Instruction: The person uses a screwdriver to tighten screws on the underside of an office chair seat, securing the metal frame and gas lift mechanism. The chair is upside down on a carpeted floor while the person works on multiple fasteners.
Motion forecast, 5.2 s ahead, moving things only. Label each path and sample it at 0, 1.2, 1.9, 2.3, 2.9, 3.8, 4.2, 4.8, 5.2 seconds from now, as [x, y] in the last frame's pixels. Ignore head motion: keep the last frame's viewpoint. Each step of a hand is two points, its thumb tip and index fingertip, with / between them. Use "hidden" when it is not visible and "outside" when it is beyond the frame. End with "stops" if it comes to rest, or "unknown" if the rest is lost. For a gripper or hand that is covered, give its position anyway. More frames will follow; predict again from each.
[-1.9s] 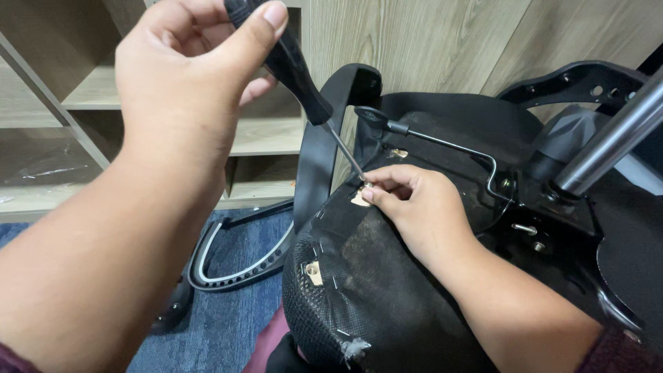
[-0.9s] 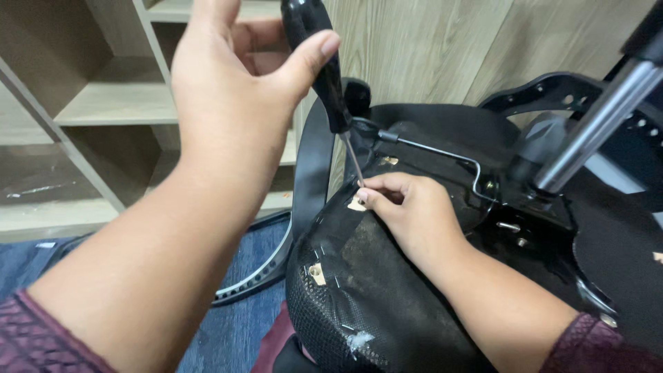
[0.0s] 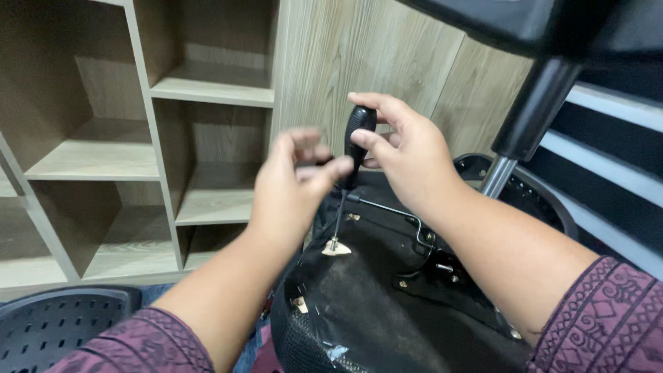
black-handled screwdriver: [352, 166] [343, 169] [345, 172] [358, 171] [456, 284] [509, 243] [495, 236] [483, 224] [485, 226]
small metal screw: [334, 245] [339, 247] [341, 251] [336, 249] [329, 245] [322, 244] [319, 249] [312, 252] [312, 257]
left hand: [345, 167]/[316, 139] [346, 244]/[343, 241] [349, 249]/[335, 249] [346, 253]/[338, 253] [334, 255]/[329, 251] [326, 257]/[328, 249] [322, 257]/[325, 251] [314, 258]/[319, 255] [322, 266]/[319, 262]
right hand: [357, 137]/[350, 96] [353, 113]/[343, 96] [353, 113]/[342, 99] [345, 150]/[369, 96] [493, 311]/[486, 288] [486, 227]/[463, 232] [474, 220]/[449, 230] [462, 208]/[437, 227] [465, 214]/[443, 230]

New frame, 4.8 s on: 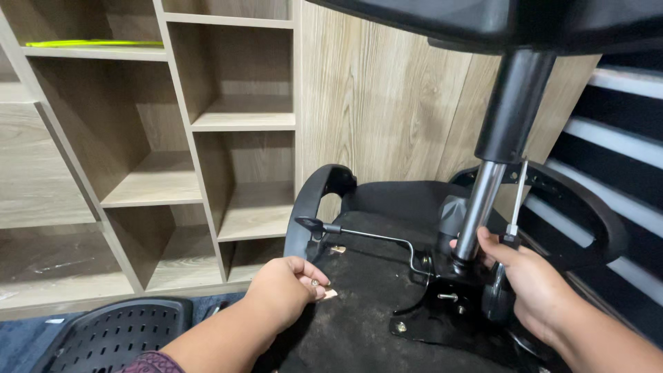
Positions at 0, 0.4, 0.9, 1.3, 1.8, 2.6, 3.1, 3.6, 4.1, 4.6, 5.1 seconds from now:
black-handled screwdriver: [508, 247] [509, 249] [542, 258] [430, 259] [355, 234] [371, 192] [375, 199] [371, 206] [355, 207] [336, 197] [323, 197]
black office chair: [430, 298] [428, 304] [428, 313] stops
left hand: [319, 290]/[324, 286] [325, 300]/[322, 296] [324, 286]/[325, 292] [322, 284]/[320, 275] [320, 287]/[312, 272] [326, 286]/[324, 282] [323, 287]/[322, 286] [319, 294]/[321, 286] [324, 294]/[320, 289] [329, 294]/[319, 290] [335, 288]/[321, 290]
right hand: [480, 229]/[454, 251] [484, 235]/[461, 254] [509, 240]/[500, 244] [410, 282]/[427, 255] [366, 250]/[333, 204] [363, 166]/[357, 194] [371, 173]/[361, 199] [365, 182]/[359, 209] [347, 191]/[346, 208] [334, 157]/[344, 113] [327, 119]/[311, 114]

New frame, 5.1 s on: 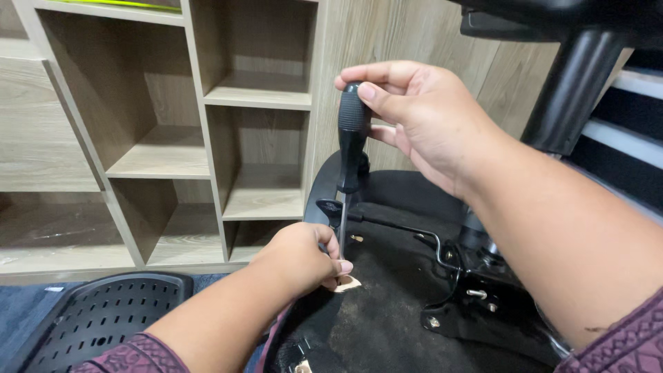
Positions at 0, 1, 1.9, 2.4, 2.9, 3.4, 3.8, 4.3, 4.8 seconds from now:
black-handled screwdriver: [349, 171] [370, 178] [372, 184] [392, 180] [391, 179] [381, 171] [388, 179] [382, 181] [388, 183]
left hand: [348, 268]/[334, 269] [353, 277]/[342, 280] [391, 135]/[371, 117] [411, 172]/[390, 144] [408, 179]/[391, 152] [414, 165]/[385, 152] [413, 169]/[390, 150] [411, 170]/[385, 157] [409, 162]/[397, 141]
right hand: [362, 86]/[343, 81] [381, 99]/[374, 84] [395, 86]/[390, 89] [430, 96]/[412, 81] [428, 94]/[415, 84] [385, 98]/[393, 83] [399, 94]/[404, 88] [396, 99]/[404, 82] [389, 112]/[411, 95]

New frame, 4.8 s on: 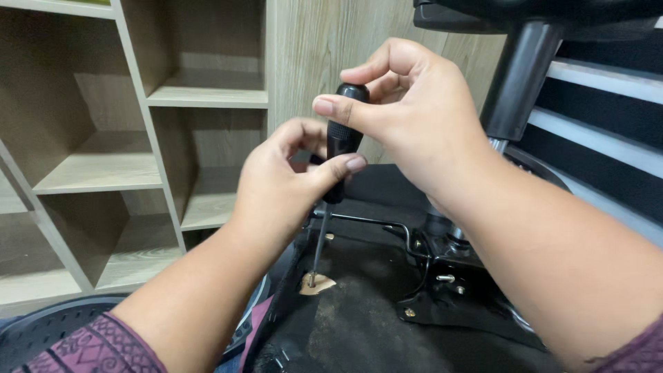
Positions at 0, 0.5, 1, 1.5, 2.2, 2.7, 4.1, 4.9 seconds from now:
black-handled screwdriver: [336, 181] [330, 182] [325, 179] [316, 179] [305, 180] [306, 178] [319, 174] [319, 177]
left hand: [355, 159]/[343, 139] [349, 169]/[344, 159] [325, 160]/[315, 139] [314, 154]/[315, 133] [315, 156]/[315, 135] [319, 171]/[312, 147] [335, 178]/[323, 155] [332, 179]/[328, 170]
right hand: [329, 110]/[351, 92] [338, 92]/[329, 83] [317, 110]/[317, 90] [308, 114]/[304, 83] [306, 91]/[297, 81] [305, 95]/[293, 76] [310, 104]/[325, 85] [319, 94]/[321, 86]

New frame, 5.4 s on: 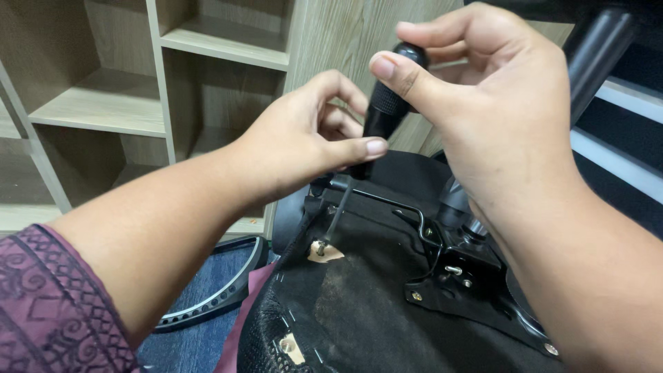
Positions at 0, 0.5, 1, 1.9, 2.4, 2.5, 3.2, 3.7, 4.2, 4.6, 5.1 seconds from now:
black-handled screwdriver: [373, 143] [373, 146] [363, 151] [367, 142] [370, 144] [371, 143] [371, 145] [375, 159] [406, 177] [435, 190] [429, 224]
left hand: [385, 152]/[370, 123] [394, 157]/[381, 117] [403, 134]/[389, 122] [394, 125]/[387, 93] [390, 133]/[383, 106] [394, 141]/[379, 113] [391, 164]/[369, 134] [385, 173]/[381, 141] [336, 271]/[323, 260] [332, 269]/[342, 241] [338, 270]/[347, 248]
right hand: [390, 68]/[405, 45] [384, 62]/[401, 42] [383, 60]/[383, 41] [417, 49]/[414, 33] [407, 57]/[401, 36] [395, 58]/[404, 38] [416, 50]/[421, 50] [388, 81]/[407, 62] [397, 167]/[470, 85] [441, 179]/[537, 135] [445, 208]/[495, 197]

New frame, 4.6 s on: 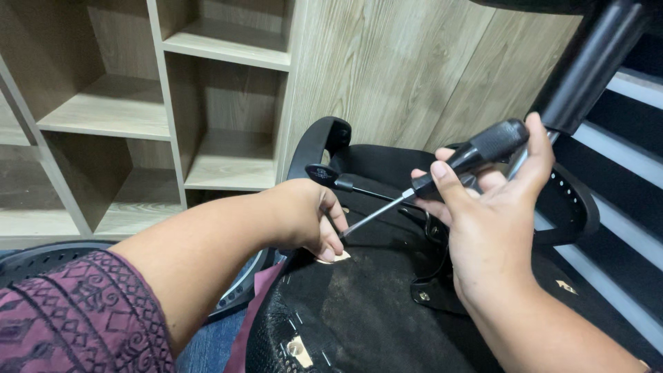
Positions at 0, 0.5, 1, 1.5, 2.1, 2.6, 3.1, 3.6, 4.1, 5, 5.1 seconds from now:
black-handled screwdriver: [435, 180] [431, 215] [428, 219] [438, 218] [437, 217] [433, 204] [427, 189] [381, 154] [355, 147] [363, 147] [366, 147]
left hand: [336, 262]/[345, 235] [342, 263]/[350, 241] [344, 264]/[349, 237] [338, 260]/[314, 249] [342, 257]/[339, 236] [344, 251]/[347, 243] [339, 253]/[337, 245] [335, 255]/[334, 243] [336, 257]/[340, 245] [341, 256]/[330, 251] [338, 257]/[335, 250]
right hand: [440, 170]/[535, 121] [445, 198]/[495, 185] [445, 204]/[445, 211] [459, 200]/[461, 205] [456, 200]/[462, 204] [443, 190]/[456, 191] [434, 177]/[448, 157] [380, 141]/[437, 50] [342, 72]/[361, 47] [387, 63]/[379, 54] [377, 62]/[379, 54]

